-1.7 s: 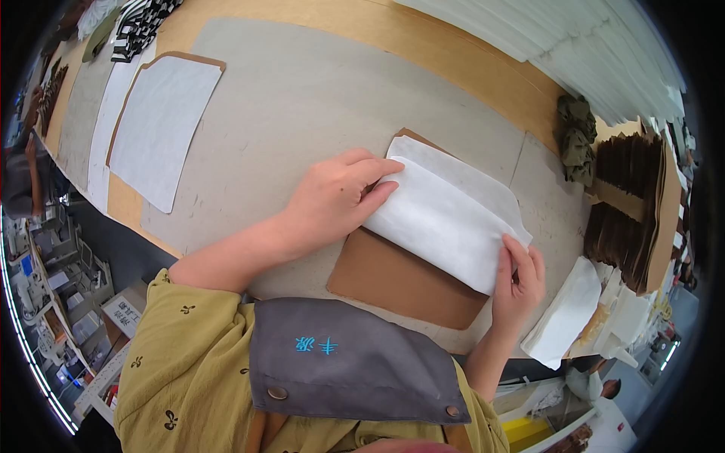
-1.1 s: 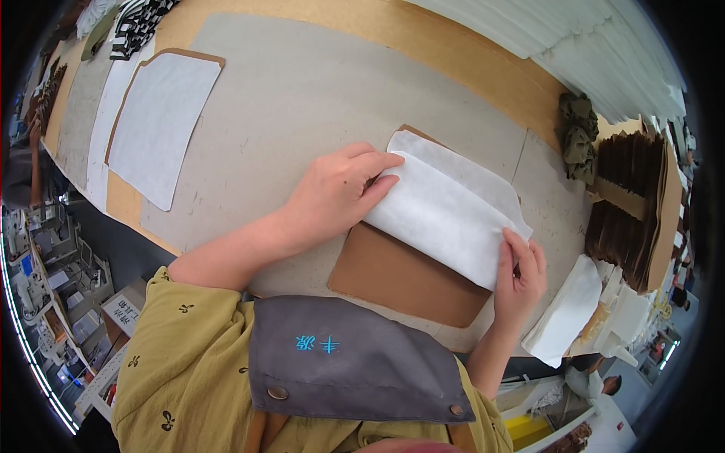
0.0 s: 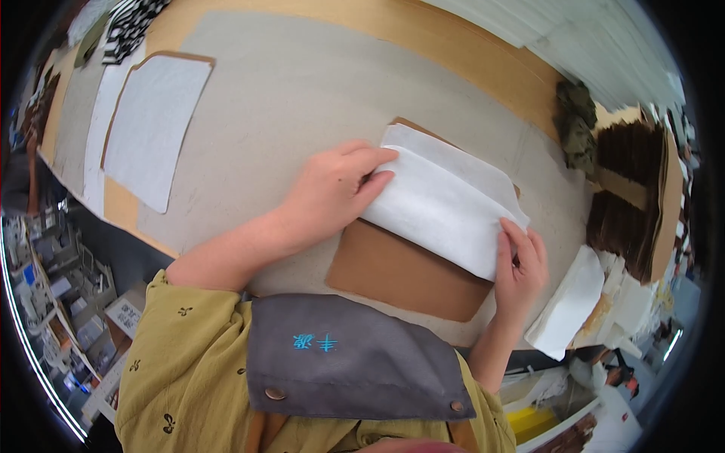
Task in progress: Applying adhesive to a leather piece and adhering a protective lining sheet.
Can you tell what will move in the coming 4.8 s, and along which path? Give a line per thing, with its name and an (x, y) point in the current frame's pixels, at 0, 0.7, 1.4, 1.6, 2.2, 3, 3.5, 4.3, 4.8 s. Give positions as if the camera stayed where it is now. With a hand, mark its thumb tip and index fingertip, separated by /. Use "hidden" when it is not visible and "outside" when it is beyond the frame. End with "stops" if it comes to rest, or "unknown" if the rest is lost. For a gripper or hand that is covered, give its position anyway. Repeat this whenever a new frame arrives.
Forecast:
white lining sheet: (444, 200) (440, 202) (445, 205) (452, 206) (461, 204) (634, 252) (587, 326) (528, 368) (505, 373)
left hand: (387, 176)/(396, 159) (374, 172)/(384, 153) (368, 157)/(387, 129) (371, 154)/(387, 125) (391, 280)/(407, 267) (392, 260)/(412, 232) (441, 284)/(443, 182) (498, 360)/(498, 340) (500, 394)/(505, 361)
right hand: (503, 235)/(507, 222) (494, 231)/(499, 218) (508, 237)/(511, 222) (526, 234)/(530, 218) (534, 219)/(536, 202) unknown

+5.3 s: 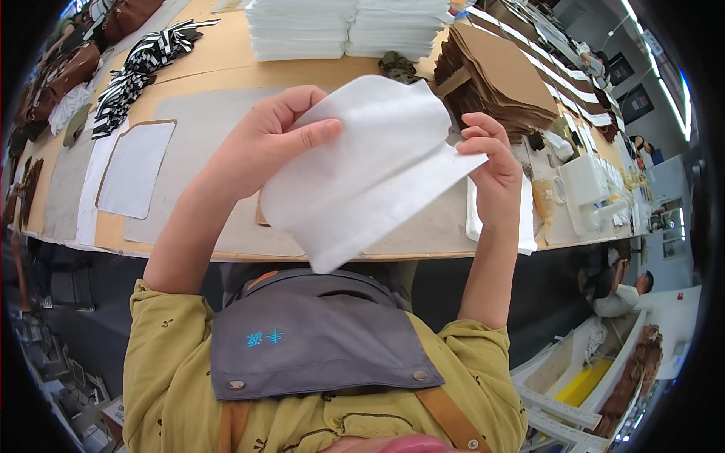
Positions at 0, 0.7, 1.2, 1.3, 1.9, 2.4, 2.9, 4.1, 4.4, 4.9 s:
white lining sheet: (368, 172) (374, 142) (369, 141) (367, 141) (261, 169) (254, 159) (281, 155) (343, 127) (346, 118) (354, 122)
left hand: (337, 130)/(340, 126) (313, 98)/(314, 92) (317, 96)/(328, 81) (318, 95)/(332, 72) (218, 107)/(248, 82) (221, 89)/(241, 67) (278, 98)/(312, 79) (251, 110)/(261, 86) (251, 92)/(264, 77) (241, 80)/(249, 72)
right hand: (458, 163)/(459, 150) (470, 160)/(470, 149) (471, 166)/(471, 155) (467, 170)/(469, 160) (366, 226)/(351, 213) (372, 223)/(358, 206) (386, 198)/(395, 150) (445, 105)/(434, 95) (447, 95)/(432, 90) (433, 100)/(420, 97)

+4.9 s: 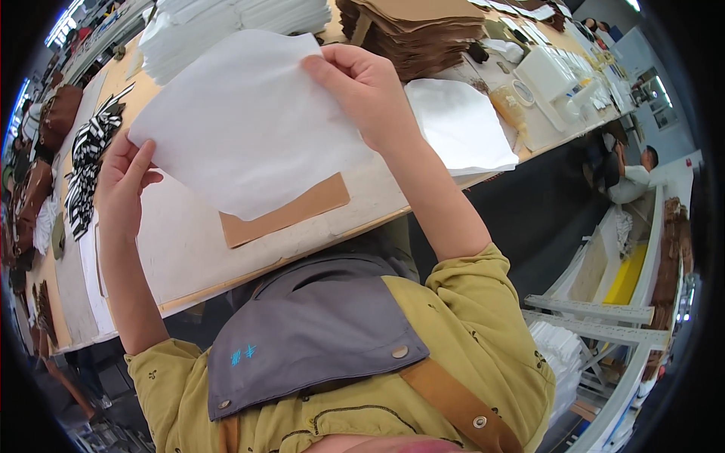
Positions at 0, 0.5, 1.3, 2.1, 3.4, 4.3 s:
white lining sheet: (252, 122) (200, 116) (202, 178) (279, 174) (261, 178) (257, 135)
left hand: (147, 140)/(153, 128) (190, 145)/(230, 126) (186, 173)/(205, 136) (217, 186)/(237, 168) (199, 184)/(215, 172) (195, 233)/(202, 184)
right hand: (306, 64)/(298, 68) (223, 171)/(204, 146) (243, 218)/(210, 209) (301, 87)/(294, 89) (304, 122)/(299, 133) (293, 66)/(290, 64)

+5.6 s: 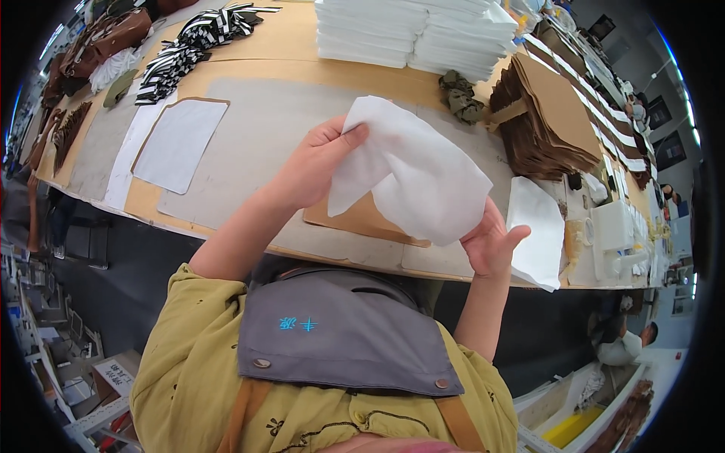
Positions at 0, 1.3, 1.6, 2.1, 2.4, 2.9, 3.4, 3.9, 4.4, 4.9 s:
white lining sheet: (410, 170) (382, 200) (381, 190) (397, 157) (375, 203) (372, 203) (374, 187) (373, 174) (374, 176) (372, 179)
left hand: (363, 124)/(384, 123) (336, 176)/(340, 165) (331, 174)/(324, 133) (351, 109)/(363, 107) (330, 177)/(334, 171) (327, 180)/(333, 168) (333, 163)/(339, 150) (332, 155)/(336, 141) (333, 159)/(336, 146) (333, 162)/(337, 148)
right hand: (524, 230)/(461, 187) (436, 203)/(438, 188) (437, 197)/(456, 168) (502, 152)/(498, 125) (439, 210)/(441, 195) (426, 213)/(427, 197) (431, 199)/(431, 185) (431, 182)/(431, 167) (431, 185)/(430, 169) (429, 190)/(429, 176)

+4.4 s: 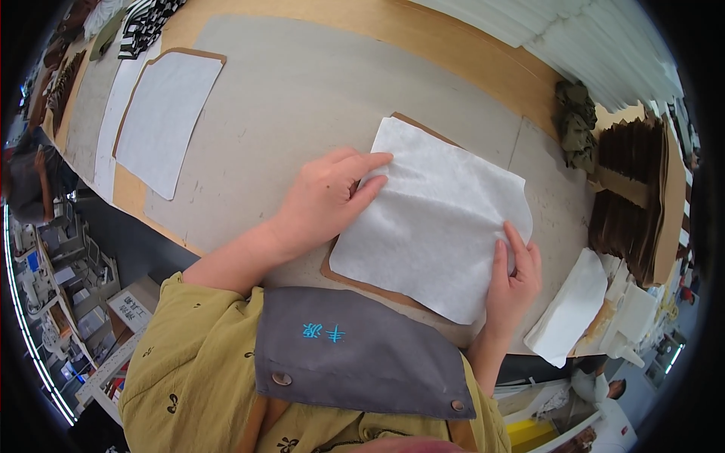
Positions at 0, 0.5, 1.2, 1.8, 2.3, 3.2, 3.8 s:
right hand: (499, 244)/(507, 224) (494, 249)/(501, 230) (489, 247)/(496, 230) stops

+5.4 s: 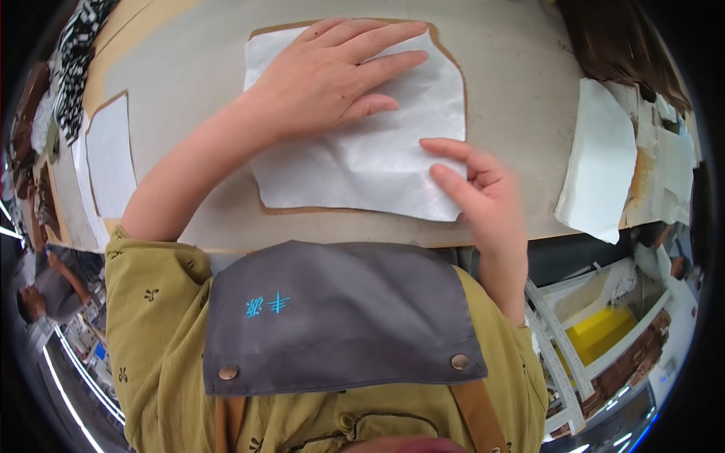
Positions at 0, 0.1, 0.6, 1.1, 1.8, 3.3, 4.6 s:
white lining sheet: (357, 125) (362, 121) (337, 107) (332, 98) (353, 126) stops
left hand: (388, 107)/(425, 57) (381, 152)/(412, 73) (303, 194)/(279, 147) (249, 130)/(252, 117) (265, 182)/(275, 179) (261, 179)/(263, 176) (245, 188)/(258, 184)
right hand: (434, 173)/(427, 144) (439, 162)/(429, 139) (473, 114)/(448, 92) (486, 166)/(478, 98) (476, 192)/(444, 176) (467, 190)/(453, 174) (470, 201)/(447, 184)

